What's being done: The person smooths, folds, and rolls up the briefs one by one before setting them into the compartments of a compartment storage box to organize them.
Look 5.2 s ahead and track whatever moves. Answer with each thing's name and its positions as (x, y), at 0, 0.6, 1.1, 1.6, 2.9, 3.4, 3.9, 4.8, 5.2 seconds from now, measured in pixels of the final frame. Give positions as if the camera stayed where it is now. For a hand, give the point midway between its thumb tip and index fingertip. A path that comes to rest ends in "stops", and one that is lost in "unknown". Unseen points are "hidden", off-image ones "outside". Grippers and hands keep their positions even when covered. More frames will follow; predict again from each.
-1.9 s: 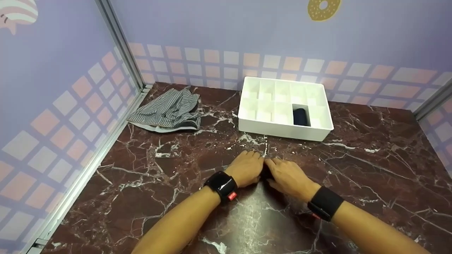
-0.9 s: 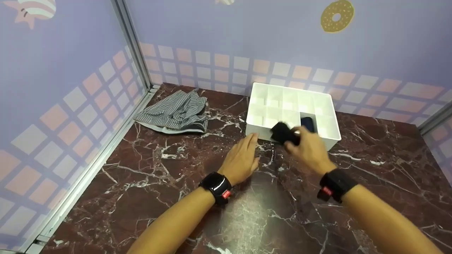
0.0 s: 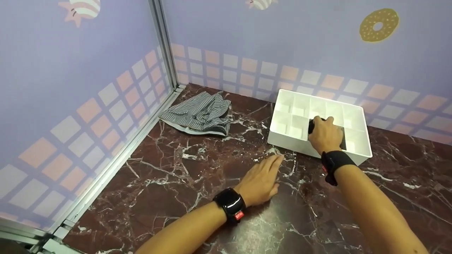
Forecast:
grey striped briefs: (200, 114) (200, 114) (200, 114) (200, 114) (228, 133) (238, 160) (264, 205) (296, 217) (294, 216)
left hand: (277, 167) (272, 167) (219, 135) (169, 122) unknown
right hand: (313, 126) (311, 133) (271, 129) (226, 136) (263, 168) (290, 175) (289, 162) (295, 160) (319, 194)

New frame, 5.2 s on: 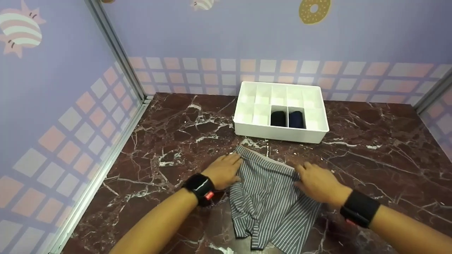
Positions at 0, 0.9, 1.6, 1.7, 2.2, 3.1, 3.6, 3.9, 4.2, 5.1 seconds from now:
grey striped briefs: (272, 199) (271, 193) (275, 189) (275, 189) (277, 189) (273, 189) (267, 192) (265, 192) (264, 193) (264, 189)
left hand: (239, 165) (217, 171) (230, 159) (230, 158) (245, 184) (242, 217) (232, 219) (222, 212) (200, 199) (202, 201)
right hand: (292, 173) (296, 180) (304, 174) (305, 174) (297, 173) (234, 162) (237, 155) (242, 148) (227, 146) (228, 139)

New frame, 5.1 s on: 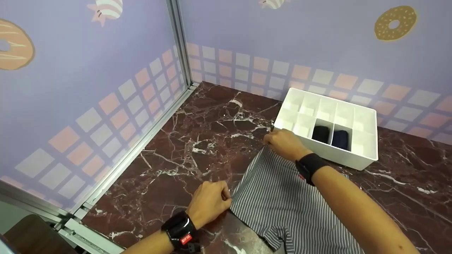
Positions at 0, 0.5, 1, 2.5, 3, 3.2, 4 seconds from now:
grey striped briefs: (293, 202) (304, 205) (317, 211) (326, 206) (325, 207) (325, 208) (326, 218)
left hand: (228, 195) (251, 194) (283, 200) (363, 243) (355, 253) outside (286, 242)
right hand: (265, 142) (282, 139) (306, 146) unknown

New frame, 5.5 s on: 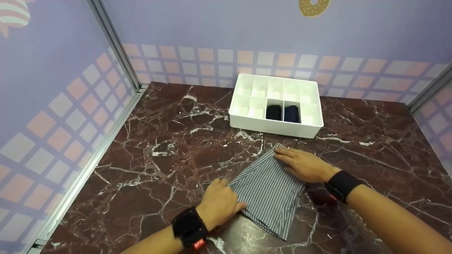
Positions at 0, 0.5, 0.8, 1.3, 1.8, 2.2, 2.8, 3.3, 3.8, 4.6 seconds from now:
grey striped briefs: (270, 190) (268, 188) (268, 187) (259, 181) (258, 178) (256, 176) (255, 175) (254, 177) (257, 170) (258, 160)
left hand: (234, 205) (258, 196) (263, 202) (239, 189) (227, 173) (227, 168) (220, 194) (216, 194) (221, 177) (225, 140)
right hand: (277, 159) (284, 167) (292, 167) (289, 169) (290, 179) (286, 180) (288, 199) (294, 197) (293, 181) (288, 141)

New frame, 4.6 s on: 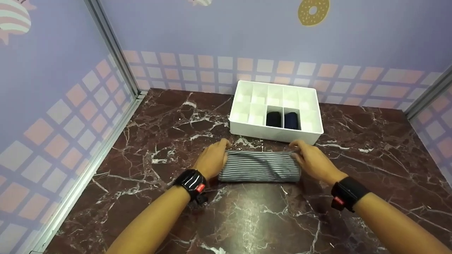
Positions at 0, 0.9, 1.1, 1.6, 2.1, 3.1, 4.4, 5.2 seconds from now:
grey striped briefs: (259, 167) (259, 168) (259, 167) (258, 168) (259, 169) (263, 180) (267, 176) (266, 173)
left hand: (226, 147) (228, 151) (229, 156) (227, 161) (227, 167) (253, 211) (261, 205) (260, 201)
right hand: (288, 148) (284, 153) (284, 154) (285, 171) (288, 179) (273, 153) (274, 212) (272, 195)

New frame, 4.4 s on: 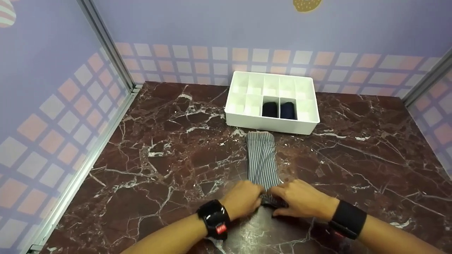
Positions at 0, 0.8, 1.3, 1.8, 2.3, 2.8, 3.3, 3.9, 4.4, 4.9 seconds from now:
grey striped briefs: (263, 167) (262, 163) (262, 161) (261, 159) (262, 157) (263, 154) (262, 158) (261, 163) stops
left hand: (257, 195) (256, 191) (258, 183) (254, 177) (252, 175) (254, 171) (252, 173) (253, 173) (252, 174) (253, 169)
right hand: (270, 201) (268, 185) (264, 187) (262, 178) (262, 176) (262, 170) (263, 170) (261, 175) (262, 173) (261, 170)

